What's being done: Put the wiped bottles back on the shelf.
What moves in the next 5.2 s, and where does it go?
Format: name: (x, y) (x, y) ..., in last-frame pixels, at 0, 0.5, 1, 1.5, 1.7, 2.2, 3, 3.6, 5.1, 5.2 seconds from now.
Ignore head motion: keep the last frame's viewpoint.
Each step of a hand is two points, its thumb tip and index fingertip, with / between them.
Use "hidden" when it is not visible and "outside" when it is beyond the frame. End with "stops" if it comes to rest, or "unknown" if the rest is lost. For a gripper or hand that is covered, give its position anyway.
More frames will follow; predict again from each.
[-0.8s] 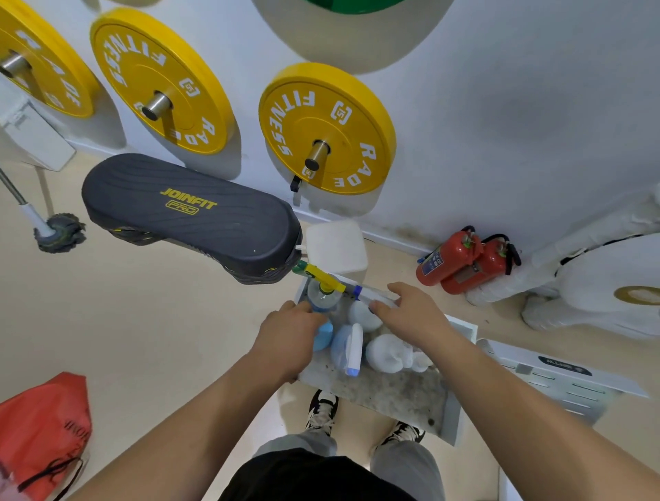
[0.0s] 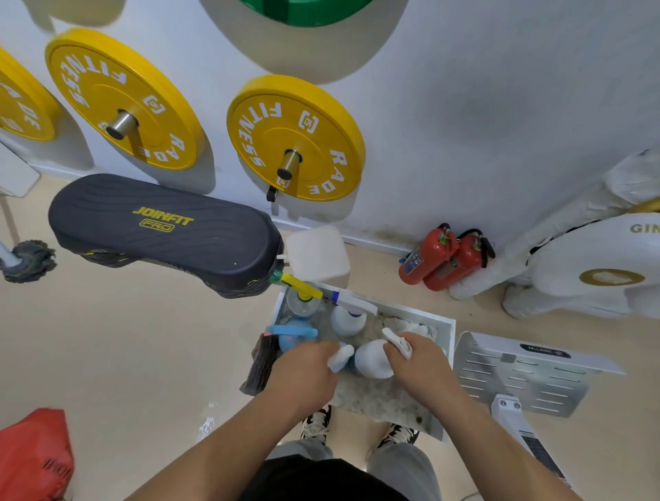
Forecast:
white spray bottle with white trigger: (376, 357) (382, 336) (384, 322) (391, 323) stops
small white bottle with blue label: hidden hidden hidden (413, 361) (414, 364) (417, 389) (423, 391) (389, 364) (375, 359) (375, 359)
small clear bottle with purple label: hidden hidden hidden (447, 376) (449, 379) (446, 401) (462, 399) (412, 366) (394, 369) (395, 369)
left hand: (328, 364)/(340, 344) (326, 356)/(352, 344) (331, 349)/(347, 328) (409, 364)/(414, 353) (408, 365)/(416, 351) (399, 350)/(384, 366) (402, 345)/(387, 360) (388, 360)/(383, 363) (357, 389)/(358, 379) (360, 389)/(362, 380)
right hand: (388, 344)/(395, 362) (395, 323)/(397, 336) (394, 319)/(390, 300) (451, 359)/(450, 346) (447, 378)/(438, 356) (454, 380)/(451, 386) (454, 362)/(481, 377) (414, 353)/(431, 365) (394, 372)/(387, 365) (396, 374)/(389, 356)

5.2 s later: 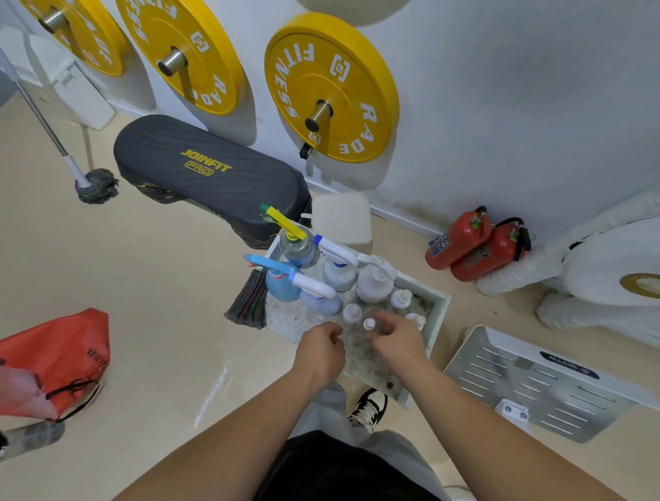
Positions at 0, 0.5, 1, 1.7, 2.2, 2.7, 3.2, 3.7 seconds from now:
small white bottle with blue label: (352, 313) (354, 319) hidden hidden (374, 322) hidden hidden hidden
small clear bottle with purple label: (368, 326) (372, 329) hidden hidden (393, 335) (393, 335) hidden hidden
small white bottle with blue label: (400, 300) (400, 300) (401, 302) (401, 308) (416, 313) (405, 308) (395, 303) (397, 303)
small white bottle with blue label: (415, 321) (415, 321) (414, 322) (452, 329) (467, 335) (435, 311) (421, 303) (416, 307)
left hand: (332, 339)/(338, 332) (344, 339)/(352, 335) (398, 304)/(404, 306) (397, 311)/(413, 293) (424, 298)/(429, 285) (417, 293)/(415, 293) (400, 306)/(403, 293) (404, 300)/(409, 291)
right hand: (369, 332)/(367, 314) (376, 325)/(372, 318) (429, 331)/(421, 306) (492, 311)/(494, 323) (512, 308)/(513, 328) (455, 298)/(465, 310) (430, 293)/(439, 302) (429, 303)/(417, 297)

